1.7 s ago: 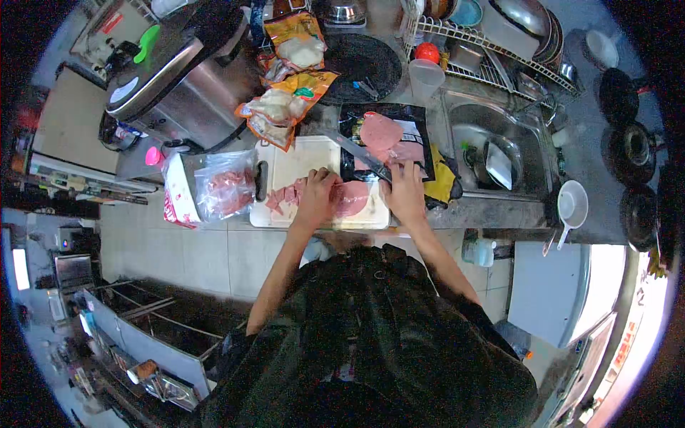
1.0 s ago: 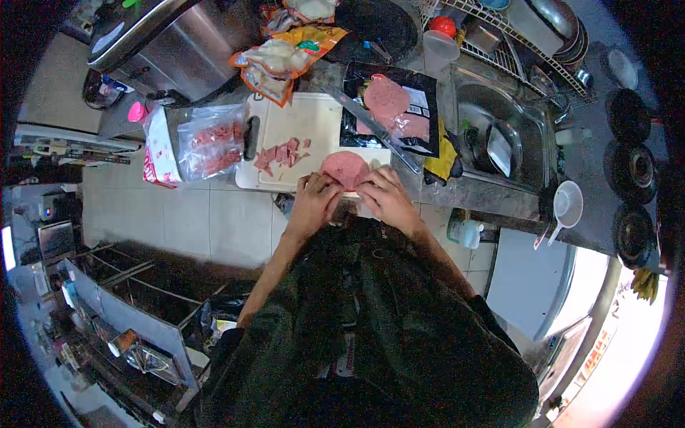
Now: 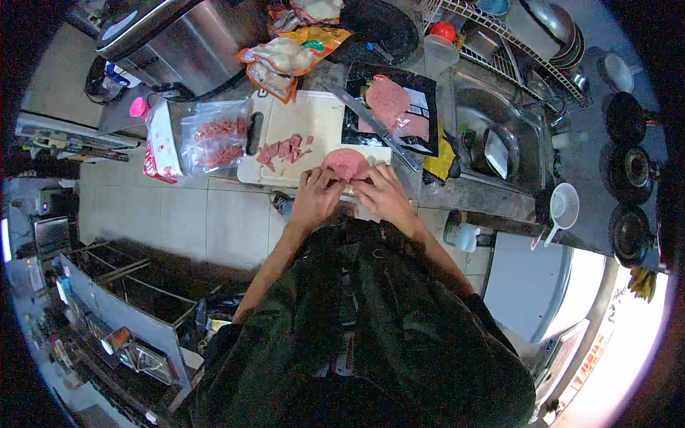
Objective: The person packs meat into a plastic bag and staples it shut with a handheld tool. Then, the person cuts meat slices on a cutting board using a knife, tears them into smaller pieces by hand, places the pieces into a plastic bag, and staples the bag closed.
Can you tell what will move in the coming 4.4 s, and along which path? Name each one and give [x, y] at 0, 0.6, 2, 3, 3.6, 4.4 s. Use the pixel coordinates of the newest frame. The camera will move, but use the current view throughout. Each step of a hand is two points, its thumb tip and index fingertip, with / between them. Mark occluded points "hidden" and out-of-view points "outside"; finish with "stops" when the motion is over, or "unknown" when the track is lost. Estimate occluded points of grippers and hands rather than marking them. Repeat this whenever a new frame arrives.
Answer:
left hand: [340, 193]/[343, 182] [341, 189]/[342, 180] [342, 184]/[342, 173] [336, 183]/[338, 174] [335, 180]/[334, 170] [337, 173]/[337, 160]
right hand: [361, 194]/[358, 184] [358, 189]/[355, 179] [355, 185]/[354, 178] [355, 183]/[355, 175] [352, 177]/[351, 167] [356, 169]/[354, 161]

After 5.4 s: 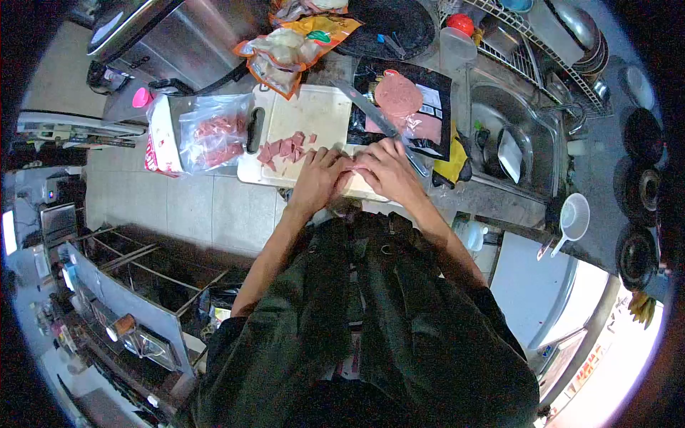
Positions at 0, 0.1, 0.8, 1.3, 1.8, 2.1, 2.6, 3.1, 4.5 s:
long kitchen knife: [386, 128] [386, 128] [386, 128] [389, 128] [389, 176] [379, 191] [376, 195] [376, 199] [367, 202]
round ham slice: [351, 167] [352, 166] [364, 161] stops
right hand: [362, 173]/[362, 163] [362, 175]/[362, 166] [381, 163]/[386, 147] [403, 159]/[411, 144] [400, 199]/[403, 206] [388, 216]/[384, 232] [379, 221]/[375, 237] [376, 229]/[371, 241] [369, 229]/[365, 238]

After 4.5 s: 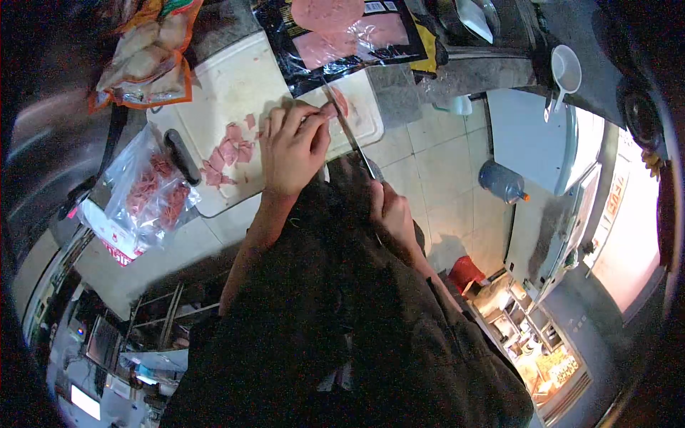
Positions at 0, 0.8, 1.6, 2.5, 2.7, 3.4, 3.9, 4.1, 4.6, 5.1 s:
long kitchen knife: [356, 150] [356, 150] [358, 153] [348, 152] [339, 138] [336, 140] [343, 154] [334, 142] [345, 154] [331, 143]
left hand: [324, 125]/[326, 113] [323, 127]/[324, 118] [322, 127]/[320, 119] [320, 129]/[318, 123] [320, 131]/[318, 125] [316, 131]/[314, 125] [313, 134]/[311, 127] stops
right hand: [375, 181]/[374, 188] [377, 189]/[376, 203] [375, 182]/[377, 198] [370, 180]/[369, 193] [359, 171]/[361, 182] [358, 171]/[361, 184] [366, 185]/[367, 197] [355, 168]/[357, 178] [365, 182]/[364, 178] [354, 170]/[357, 175]

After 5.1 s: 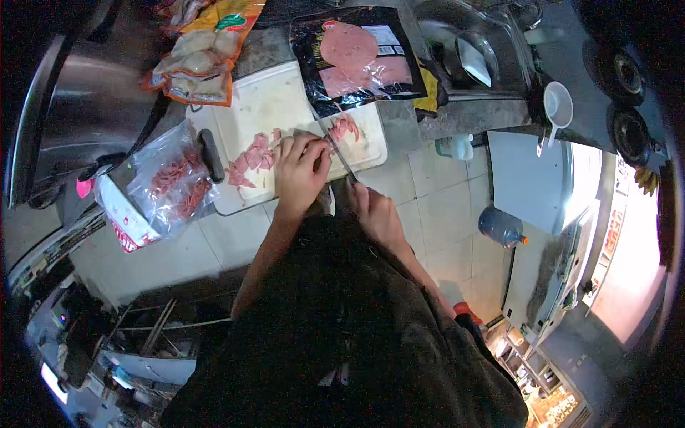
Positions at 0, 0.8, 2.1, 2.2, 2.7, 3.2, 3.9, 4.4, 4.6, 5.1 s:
long kitchen knife: [342, 160] [343, 166] [323, 151] [327, 154] [330, 162] [333, 166] [331, 169] [315, 155] [324, 163] [314, 160]
left hand: [325, 152]/[324, 146] [323, 157]/[321, 148] [318, 159]/[315, 152] [318, 161]/[315, 153] [317, 163]/[312, 156] [313, 163]/[310, 155] [313, 164]/[307, 159] [311, 167]/[309, 160] stops
right hand: [360, 186]/[362, 194] [361, 189]/[361, 194] [347, 179]/[349, 190] [348, 181]/[350, 188] [351, 189]/[352, 194] [354, 193]/[358, 199] [352, 194]/[355, 196] [337, 181]/[343, 190] [349, 191]/[350, 191] [336, 183]/[340, 193]

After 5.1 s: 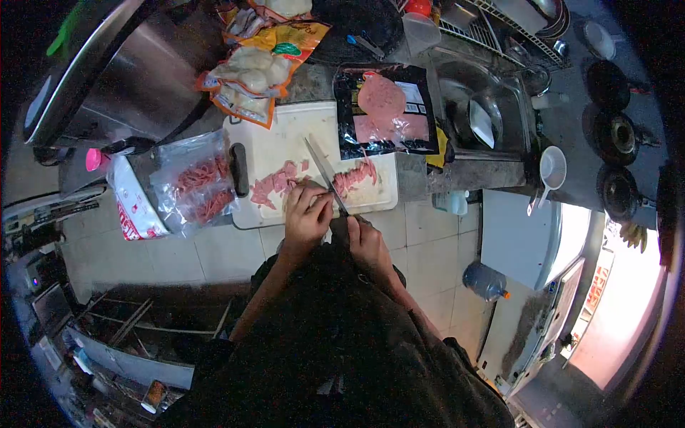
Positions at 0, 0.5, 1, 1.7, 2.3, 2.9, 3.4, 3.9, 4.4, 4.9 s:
long kitchen knife: [336, 195] [341, 208] [357, 214] hidden hidden [378, 149] stops
white and red pack of plastic bags: [135, 201] [135, 201] [135, 201] [135, 201] [135, 201] [132, 203] [146, 188] [152, 186] [152, 196] [146, 197]
left hand: [328, 202]/[329, 195] [324, 199]/[322, 196] [329, 202]/[325, 198] [331, 209]/[327, 191] [194, 232]/[175, 227] [146, 216]/[131, 223] [135, 211]/[122, 211] [126, 165]/[113, 165] [114, 166]/[116, 171] [110, 168]/[110, 168]
right hand: [352, 219]/[352, 228] [357, 234]/[355, 237] [368, 224]/[370, 233] [336, 222]/[344, 200] [379, 172]/[400, 158] [309, 207]/[311, 190] [300, 208]/[301, 187] [327, 183]/[327, 174] [318, 199]/[320, 190] [346, 195]/[343, 185]

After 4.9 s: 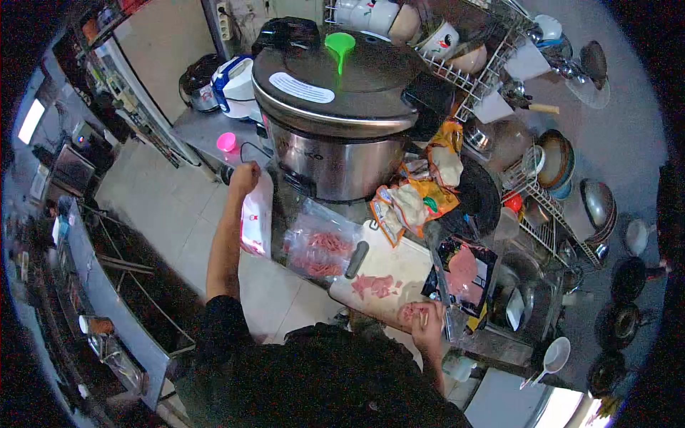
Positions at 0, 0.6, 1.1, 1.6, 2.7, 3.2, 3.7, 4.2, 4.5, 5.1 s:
pile of chopped ham pieces: [375, 286] [375, 286] [375, 286] [375, 286] [375, 286] [375, 286] [375, 286] [372, 283] [387, 285] [390, 335]
clear plastic bag: hidden hidden [234, 149] [324, 310] [419, 374] [408, 361] [369, 358] [314, 340] [338, 338] [381, 346]
left hand: [256, 172]/[255, 171] [244, 146]/[238, 145] [180, 138]/[183, 143] [281, 255]/[293, 252] [426, 369]/[412, 377] [404, 377]/[399, 381] [349, 384]/[359, 371] [302, 371]/[305, 358] [326, 367]/[330, 355] [375, 357]/[379, 351]
right hand: [418, 315]/[420, 308] [411, 318]/[413, 314] [413, 318]/[416, 313] [362, 307]/[382, 272] [417, 382]/[425, 370] [411, 373]/[413, 359] [383, 368]/[374, 354] [385, 292]/[368, 292] [391, 295]/[385, 293] [401, 341]/[392, 335]

